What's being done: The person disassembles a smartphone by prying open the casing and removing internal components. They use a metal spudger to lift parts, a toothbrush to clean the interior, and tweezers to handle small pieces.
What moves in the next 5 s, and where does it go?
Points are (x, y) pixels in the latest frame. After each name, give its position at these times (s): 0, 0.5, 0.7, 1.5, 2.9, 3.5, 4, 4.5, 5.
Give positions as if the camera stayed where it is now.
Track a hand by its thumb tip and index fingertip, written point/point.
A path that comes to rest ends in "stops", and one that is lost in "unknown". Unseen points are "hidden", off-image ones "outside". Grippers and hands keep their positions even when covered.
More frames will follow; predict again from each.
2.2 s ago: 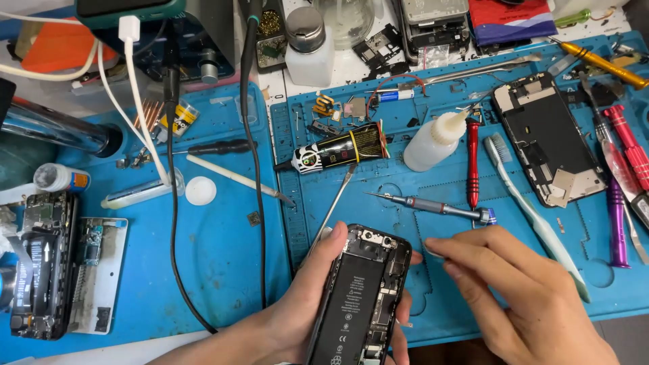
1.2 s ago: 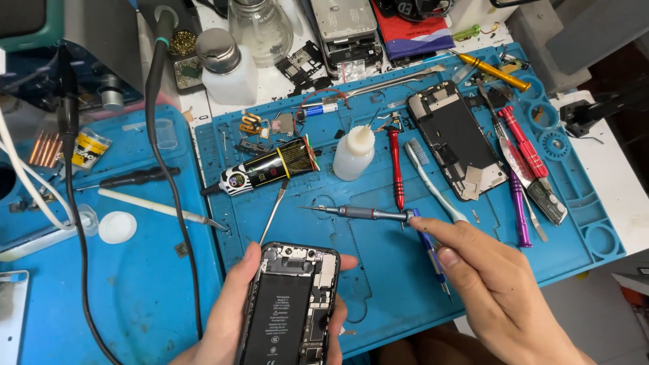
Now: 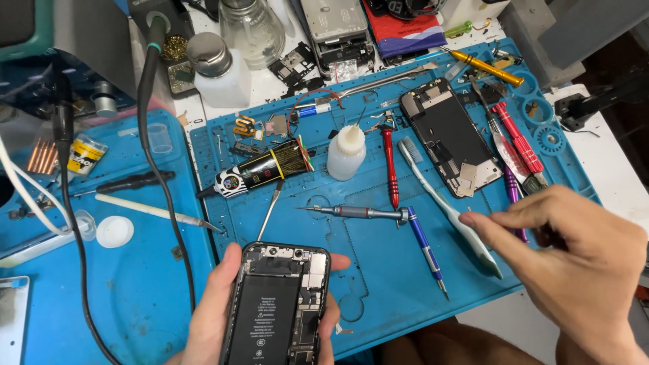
opened smartphone body with exposed battery: (276, 312) (277, 320) (279, 324) (295, 339) (299, 337) stops
curved metal tweezers: hidden hidden (466, 201) (349, 274) (344, 267) (349, 261) (349, 277) (374, 281) (355, 268)
left hand: (235, 240)/(346, 264) (247, 239)/(349, 262) (250, 236)/(354, 257) (254, 265)/(351, 261) (268, 260)/(356, 273) (280, 263)/(354, 267) (282, 265)/(349, 289) (281, 263)/(354, 281) (280, 262)/(358, 274)
right hand: (462, 220)/(499, 226) (461, 186)/(494, 221) (451, 223)/(448, 140) (388, 296)/(360, 279) (369, 284)/(347, 259) (372, 282)/(350, 245) (369, 283)/(352, 272) (368, 292)/(354, 281) (373, 277)/(345, 255)

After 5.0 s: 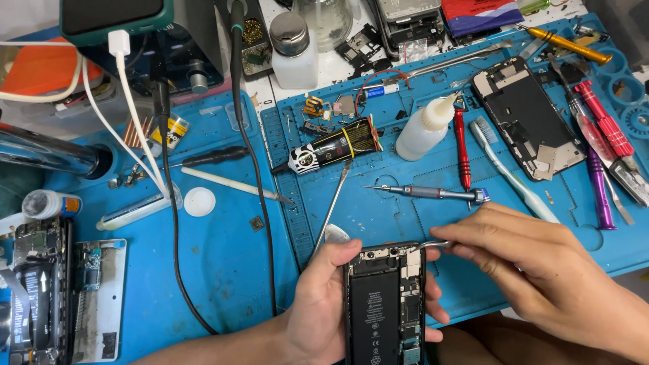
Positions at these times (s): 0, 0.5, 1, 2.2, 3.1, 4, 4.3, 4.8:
opened smartphone body with exposed battery: (385, 312) (386, 311) (386, 312) (387, 319) (393, 326) (391, 321) (391, 317) (394, 310)
curved metal tweezers: (442, 244) (434, 244) (444, 250) (448, 255) (454, 276) (537, 272) (505, 248) (487, 232)
left hand: (360, 238)/(437, 253) (362, 239)/(436, 254) (364, 240)/(435, 263) (377, 247)/(439, 239) (385, 242)/(437, 272) (380, 232)/(428, 263) (374, 230)/(427, 258) (372, 233)/(428, 259)
right hand: (463, 254)/(431, 232) (468, 262)/(443, 246) (476, 254)/(444, 240) (487, 258)/(443, 241) (498, 278)/(462, 272) (537, 282)/(511, 257) (494, 256)/(469, 239) (502, 240)/(480, 227)

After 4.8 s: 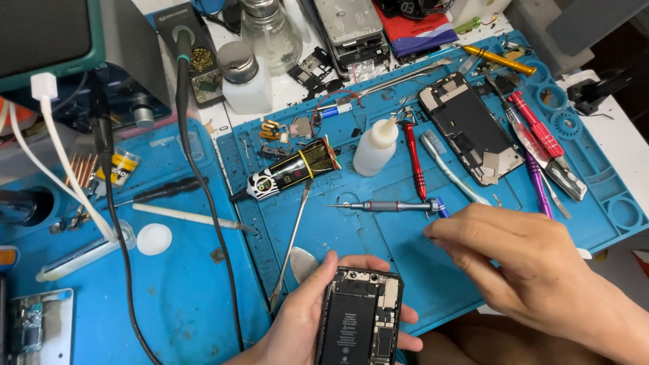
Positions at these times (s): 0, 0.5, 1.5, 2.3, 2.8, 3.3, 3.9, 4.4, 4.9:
opened smartphone body with exposed battery: (360, 324) (360, 321) (356, 319) (353, 312) (351, 308) (346, 313) (338, 324) (330, 320) (329, 309)
curved metal tweezers: (434, 239) (435, 214) hidden hidden hidden hidden (536, 238) (390, 235) (361, 225)
left hand: (333, 249)/(389, 268) (333, 250)/(388, 269) (327, 252)/(385, 271) (321, 252)/(380, 266) (317, 243)/(379, 258) (303, 245)/(372, 259) (305, 242)/(366, 252) (283, 234)/(353, 243) (281, 234)/(344, 237)
right hand: (448, 246)/(428, 235) (439, 233)/(420, 198) (505, 232)/(502, 213) (568, 189)/(586, 174) outside outside (552, 265)/(544, 215) (424, 265)/(394, 224) (406, 251)/(375, 224)

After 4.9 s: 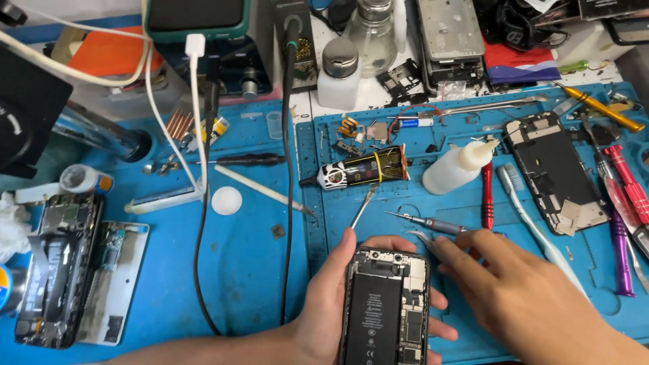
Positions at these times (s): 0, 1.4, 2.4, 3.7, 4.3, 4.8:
opened smartphone body with exposed battery: (385, 314) (405, 271) (445, 278) (416, 234) stops
curved metal tweezers: (428, 241) hidden (475, 284) stops
translucent squeeze bottle with needle tip: (456, 168) (456, 168) (456, 168) (531, 224) (512, 218) (508, 215)
left hand: (352, 230)/(414, 249) (364, 213)/(410, 225) (424, 276)/(428, 240) (406, 255)/(409, 223) (411, 267)/(415, 225) (412, 268)/(417, 230)
right hand: (467, 279)/(440, 244) (466, 307)/(430, 305) (513, 245)/(481, 233) (521, 233)/(541, 201) (505, 220)/(507, 204) (510, 221)/(504, 202)

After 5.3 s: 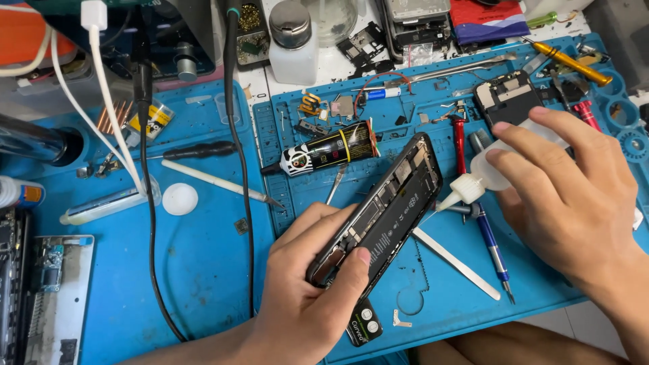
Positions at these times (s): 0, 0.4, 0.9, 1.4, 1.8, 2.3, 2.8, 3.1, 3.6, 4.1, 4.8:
opened smartphone body with exposed battery: (377, 218) (372, 210) (334, 171) (346, 205) (361, 211) (358, 219) (362, 219) (359, 214) (353, 206) (349, 207) (344, 208)
translucent squeeze bottle with needle tip: (499, 165) (524, 146) (448, 142) (434, 138) stops
white and green toothbrush: (481, 142) (481, 142) (481, 142) (481, 142) (518, 205) (468, 266) (470, 241) (457, 250) (449, 251) (440, 244) (437, 250)
left hand: (372, 251)/(376, 205) (361, 239)/(366, 199) (324, 207)/(316, 177) (345, 235)/(324, 221) (360, 236)/(347, 212) (365, 234)/(365, 182) (366, 235)/(365, 180) (364, 233)/(361, 179) (360, 229)/(354, 181) (357, 230)/(353, 184) (354, 228)/(347, 182)
right hand: (494, 160)/(497, 152) (528, 143)/(535, 124) (436, 172)/(438, 125) (490, 176)/(502, 141) (520, 228)/(518, 201) (510, 280)/(471, 260) (517, 259)/(476, 236) (507, 264)/(462, 247) (501, 266)/(458, 247) (495, 263)/(448, 246) (485, 271)/(446, 250)

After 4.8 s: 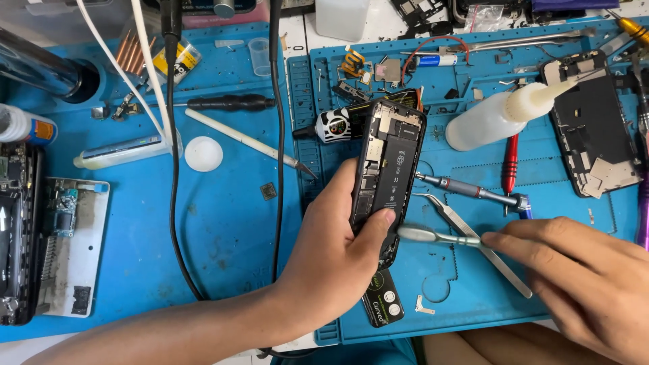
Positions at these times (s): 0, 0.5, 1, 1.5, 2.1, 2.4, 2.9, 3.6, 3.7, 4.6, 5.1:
opened smartphone body with exposed battery: (386, 185) (387, 186) (398, 229) (393, 240) (394, 239) (393, 240) (394, 239) (391, 238) stops
white and green toothbrush: (481, 241) (492, 214) (506, 247) (507, 242) (518, 217) (524, 205) (514, 234) (492, 265) (504, 232) (496, 257) (503, 274)
left hand: (397, 208)/(391, 157) (400, 210)/(392, 162) (408, 245)/(411, 190) (412, 255)/(404, 186) (409, 256)/(385, 184) (409, 257)/(367, 179) (410, 257)/(386, 180) (406, 254)/(379, 178) (407, 253)/(392, 180) (409, 254)/(392, 176) (406, 258)/(400, 179)
right hand: (529, 269)/(486, 242) (540, 248)/(500, 211) (554, 261)/(508, 238) (551, 267)/(504, 242) (560, 246)/(520, 219) (561, 239)/(530, 211) (555, 253)/(517, 231) (536, 291)/(498, 271) (542, 266)/(510, 243) (536, 291)/(502, 263) (533, 318)/(504, 278)

